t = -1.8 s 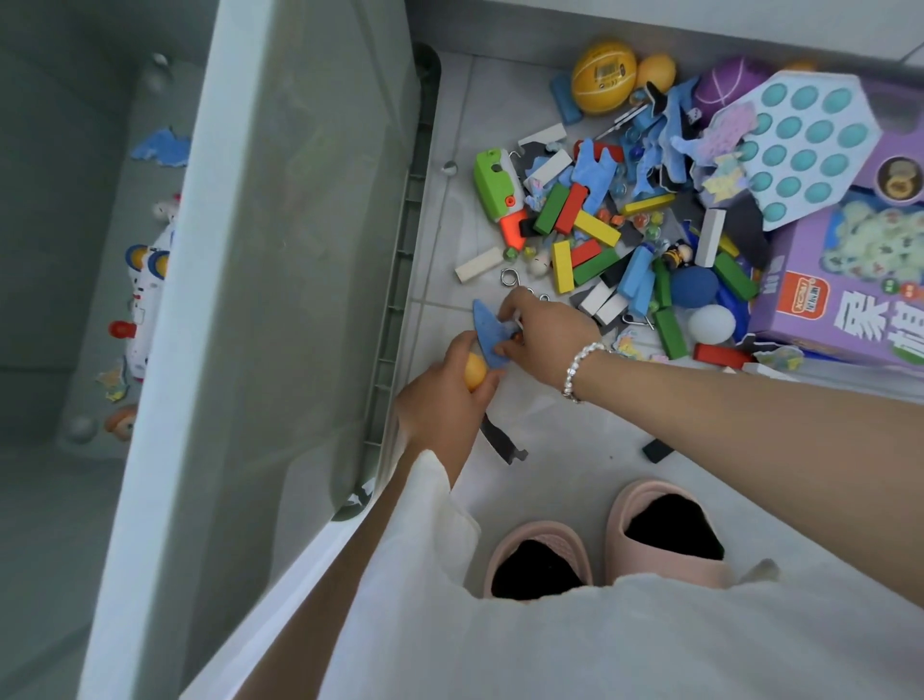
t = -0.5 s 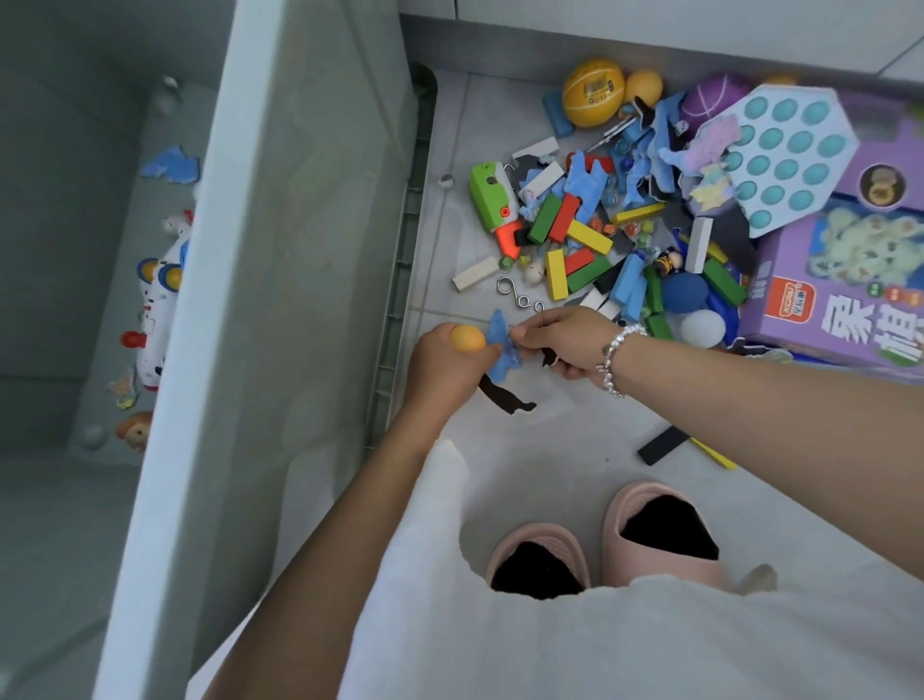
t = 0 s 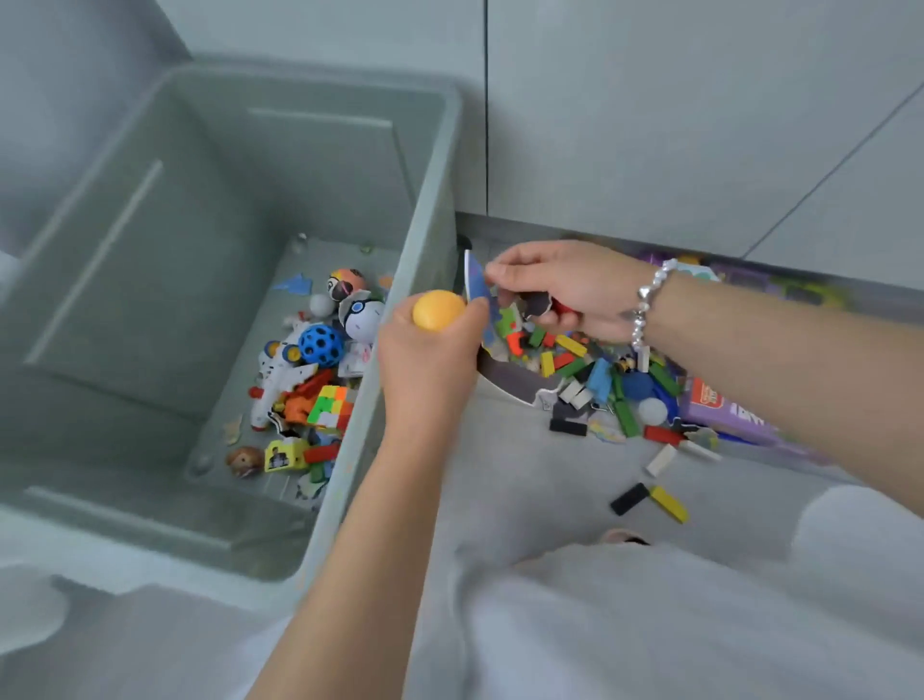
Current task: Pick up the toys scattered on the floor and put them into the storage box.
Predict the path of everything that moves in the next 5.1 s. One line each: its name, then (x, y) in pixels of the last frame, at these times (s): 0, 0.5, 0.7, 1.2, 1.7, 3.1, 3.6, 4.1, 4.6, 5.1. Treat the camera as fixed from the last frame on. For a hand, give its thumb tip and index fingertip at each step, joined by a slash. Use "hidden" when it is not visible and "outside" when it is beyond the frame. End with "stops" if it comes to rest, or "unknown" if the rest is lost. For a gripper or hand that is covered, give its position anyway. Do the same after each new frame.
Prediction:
orange ping-pong ball: (439, 310) (230, 389) hidden hidden hidden hidden hidden hidden hidden hidden
long dark puzzle piece: (517, 380) (345, 450) hidden hidden hidden hidden hidden hidden hidden hidden
red block: (563, 310) (356, 358) (299, 440) hidden hidden hidden hidden hidden hidden hidden
green marble: hidden outside outside outside outside (377, 299) hidden hidden hidden hidden
pair of white blocks: (576, 394) (576, 394) (576, 394) (576, 394) (576, 394) (576, 394) (576, 394) (576, 394) (574, 392) (631, 403)
left hand: (485, 299)/(467, 309) (282, 341)/(267, 360) (269, 387)/(223, 367) outside outside (255, 353)/(275, 354) (550, 275)/(552, 286) (591, 383)/(566, 370) (579, 400)/(562, 381) (625, 369)/(617, 365)
right hand: (486, 270)/(487, 288) (282, 303)/(300, 328) (248, 347)/(258, 347) outside outside (256, 272)/(331, 307) (587, 279)/(608, 312) (612, 364)/(610, 371) (620, 387)/(614, 395) (645, 368)/(612, 374)

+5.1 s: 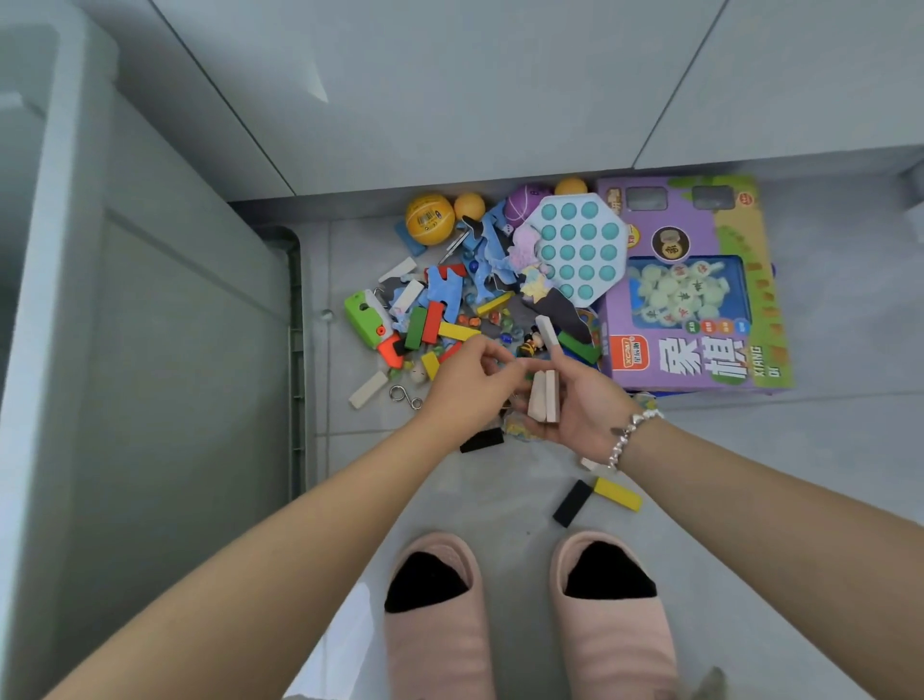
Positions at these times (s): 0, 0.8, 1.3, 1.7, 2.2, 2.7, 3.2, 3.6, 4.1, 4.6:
green marble: hidden (543, 378) (558, 383) (561, 384) (433, 385) outside hidden hidden hidden hidden
pair of white blocks: (544, 395) (555, 398) (567, 403) (570, 403) (502, 373) (110, 376) outside hidden hidden hidden
pair of blue blocks: (503, 367) (503, 367) (503, 357) (504, 364) (451, 309) outside hidden hidden hidden hidden
left hand: (524, 360)/(514, 356) (494, 365)/(475, 345) (516, 366)/(495, 336) (507, 370)/(497, 340) (470, 309)/(464, 298) outside outside (111, 298)/(131, 262) (430, 333)/(413, 331) (493, 446)/(466, 390)
right hand: (549, 346)/(512, 365) (539, 354)/(529, 369) (552, 357)/(542, 373) (553, 361)/(543, 377) (479, 317)/(465, 339) (19, 257)/outside outside (296, 199)/(270, 235) (495, 320)/(492, 334) (513, 411)/(510, 392)

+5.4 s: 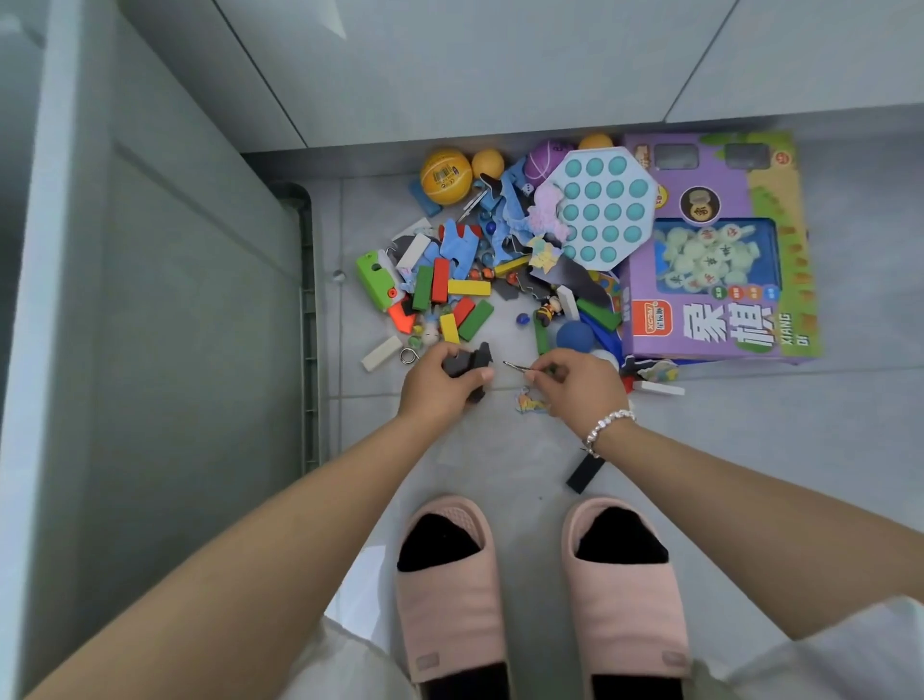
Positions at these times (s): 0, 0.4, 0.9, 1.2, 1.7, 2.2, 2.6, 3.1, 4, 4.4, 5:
black puzzle piece: (462, 362) (468, 369) (465, 366) (463, 362) (470, 370) (455, 373) (448, 381) (478, 381) (534, 392) (532, 391) (523, 377)
black block: (479, 369) (481, 380) (478, 385) (474, 379) (484, 384) (466, 390) (458, 395) hidden hidden hidden hidden
metal wire puzzle: (517, 368) (514, 363) (502, 365) (505, 361) (488, 357) (473, 365) (467, 374) (493, 350) hidden hidden hidden
blue marble: (523, 319) (523, 319) (523, 319) (523, 319) (523, 319) (523, 319) (511, 357) (530, 370) hidden hidden hidden
yellow block: (449, 329) (449, 329) (449, 329) (449, 329) (449, 329) (449, 329) (449, 329) (456, 338) (468, 354) (461, 354) (406, 319)
left hand: (492, 368)/(471, 362) (491, 366)/(485, 350) (491, 360)/(478, 353) (483, 348)/(484, 337) (486, 353)/(494, 345) (473, 356)/(480, 352) (465, 359)/(469, 355) (498, 344)/(492, 333) (489, 366)/(474, 334) (460, 361)/(455, 351) (435, 312)/(412, 307)
right hand: (528, 366)/(529, 371) (521, 366)/(526, 364) (518, 347)/(515, 347) (521, 354)/(522, 355) (531, 339)/(535, 353) (525, 355)/(524, 360) (498, 359)/(513, 339) (519, 349)/(501, 354) (529, 342)/(522, 363) (533, 342)/(529, 367) (516, 326)/(505, 351)

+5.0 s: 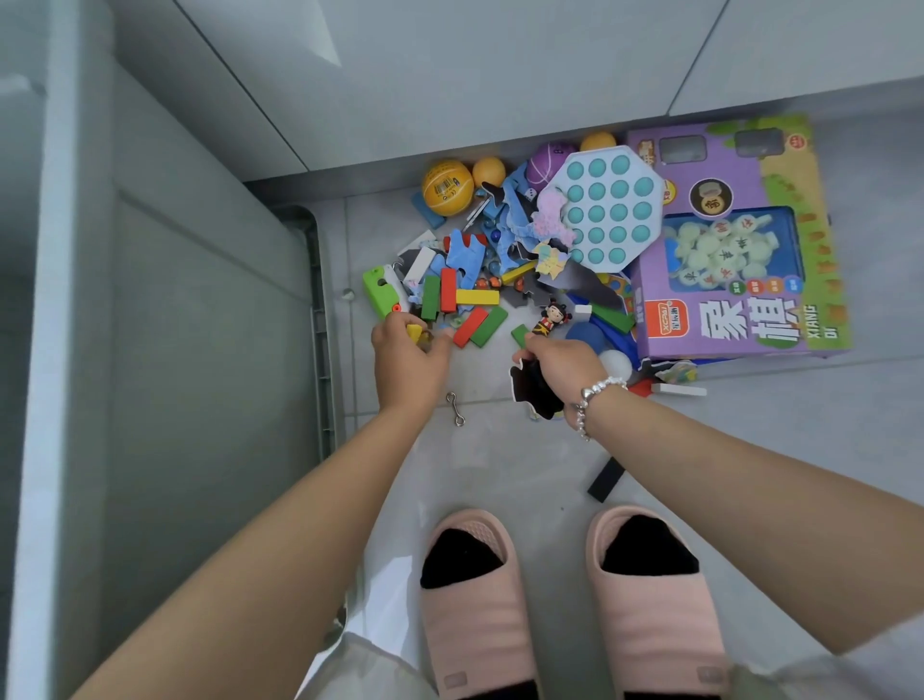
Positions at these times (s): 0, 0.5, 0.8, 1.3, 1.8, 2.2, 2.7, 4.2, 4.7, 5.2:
black puzzle piece: (536, 387) (533, 390) (532, 387) (540, 387) (461, 284) outside hidden hidden hidden hidden
yellow block: (416, 333) (428, 346) (442, 343) (439, 344) (244, 230) hidden hidden hidden hidden hidden
small white bunny figure: hidden hidden hidden hidden (297, 189) outside hidden hidden hidden hidden
white and teal pop-it toy: (608, 206) (608, 206) (608, 206) (608, 206) (608, 206) (608, 206) (608, 206) (580, 224) (558, 253) (368, 213)
pink puzzle piece: (550, 215) (550, 215) (550, 215) (550, 215) (550, 215) (550, 215) (550, 215) (528, 232) (499, 226) (235, 159)
left hand: (443, 325)/(421, 321) (448, 346)/(431, 327) (460, 337)/(437, 322) (459, 338)/(436, 323) (327, 196)/(320, 202) outside outside (539, 247)/(507, 230) (510, 236)/(484, 217) (289, 199)/(192, 120)
right hand: (526, 334)/(516, 361) (521, 338)/(518, 364) (525, 333)/(523, 364) (530, 338)/(522, 364) (436, 213)/(434, 250) outside outside (601, 222)/(623, 195) (570, 258)/(585, 240) (425, 191)/(424, 195)

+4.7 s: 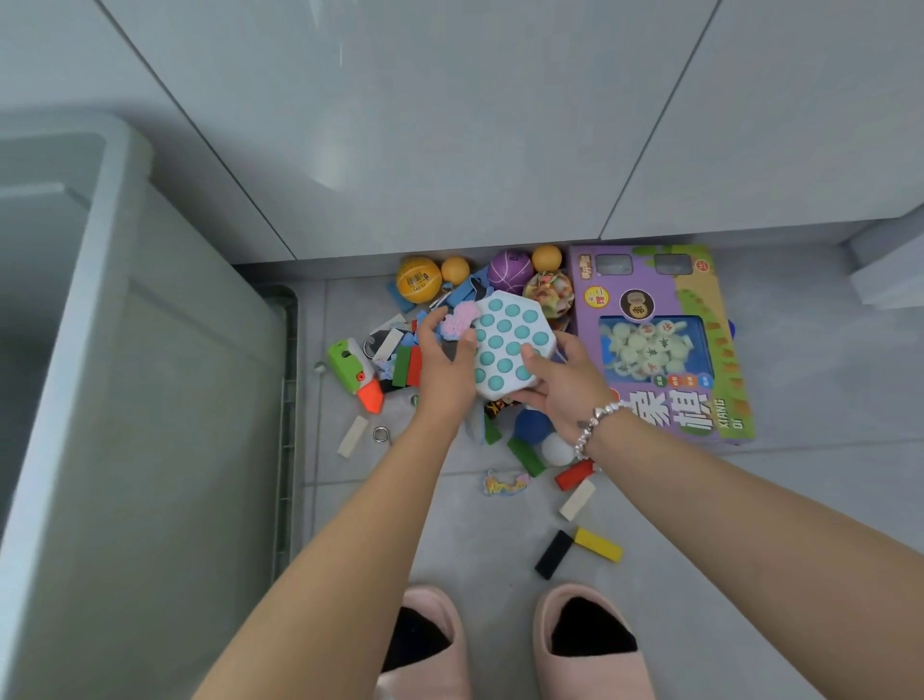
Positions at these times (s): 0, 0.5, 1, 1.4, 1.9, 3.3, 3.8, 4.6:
white and teal pop-it toy: (508, 345) (345, 327) hidden hidden hidden hidden hidden hidden
pink puzzle piece: (459, 319) (241, 285) hidden hidden hidden hidden hidden hidden
black block: (554, 554) (554, 554) (554, 554) (554, 554) (554, 554) (524, 503) (516, 494) (513, 491)
yellow block: (598, 544) (598, 544) (598, 544) (598, 544) (598, 544) (567, 515) (567, 515) (557, 506)
left hand: (468, 328)/(447, 309) (281, 310)/(215, 254) outside (107, 402)/(107, 345) (428, 380)/(419, 370) (540, 511)/(505, 460) (519, 505)/(505, 467) (518, 497)/(500, 471)
right hand: (518, 350)/(532, 334) (390, 308)/(390, 308) (35, 469)/(13, 397) (258, 392)/(237, 358) (529, 376)/(542, 353) (565, 518)/(568, 475) (555, 524)/(569, 491) (550, 516)/(566, 504)

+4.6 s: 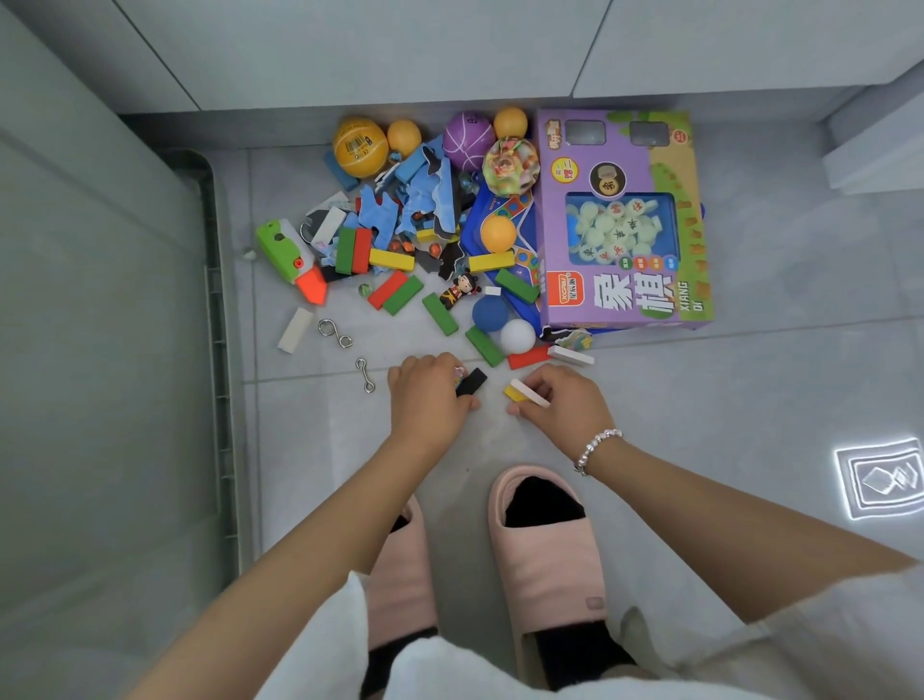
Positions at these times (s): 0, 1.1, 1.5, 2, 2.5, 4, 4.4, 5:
black block: (471, 382) (480, 352) (517, 338) (540, 338) (504, 339) (464, 383) (431, 380) outside
yellow block: (515, 394) (585, 374) (599, 347) (602, 356) (573, 362) (558, 364) (560, 356) (177, 184)
white block: (530, 393) (591, 361) (615, 349) (616, 355) (589, 361) (570, 366) (573, 360) (161, 179)
white block: (572, 355) (572, 355) (571, 355) (579, 352) (541, 363) (519, 377) (518, 375) outside
red block: (528, 357) (528, 357) (528, 357) (528, 357) (528, 357) (487, 386) (471, 370) hidden
white ping-pong ball: (517, 336) (517, 336) (526, 335) hidden hidden hidden (443, 382) outside
black and white puzzle piece: (570, 339) (570, 339) (570, 339) (572, 342) (542, 351) (518, 359) (516, 349) (38, 165)
left hand: (476, 387)/(457, 363) (511, 363)/(496, 363) (554, 338)/(521, 325) (563, 339)/(544, 328) (538, 344)/(527, 337) (494, 390)/(477, 374) (474, 374)/(462, 373) outside
right hand: (508, 404)/(524, 393) (586, 364)/(582, 364) (596, 354)/(599, 350) (562, 355)/(586, 342) (536, 364)/(552, 356) (526, 363)/(544, 368) (524, 351)/(536, 367) (23, 188)/(103, 245)

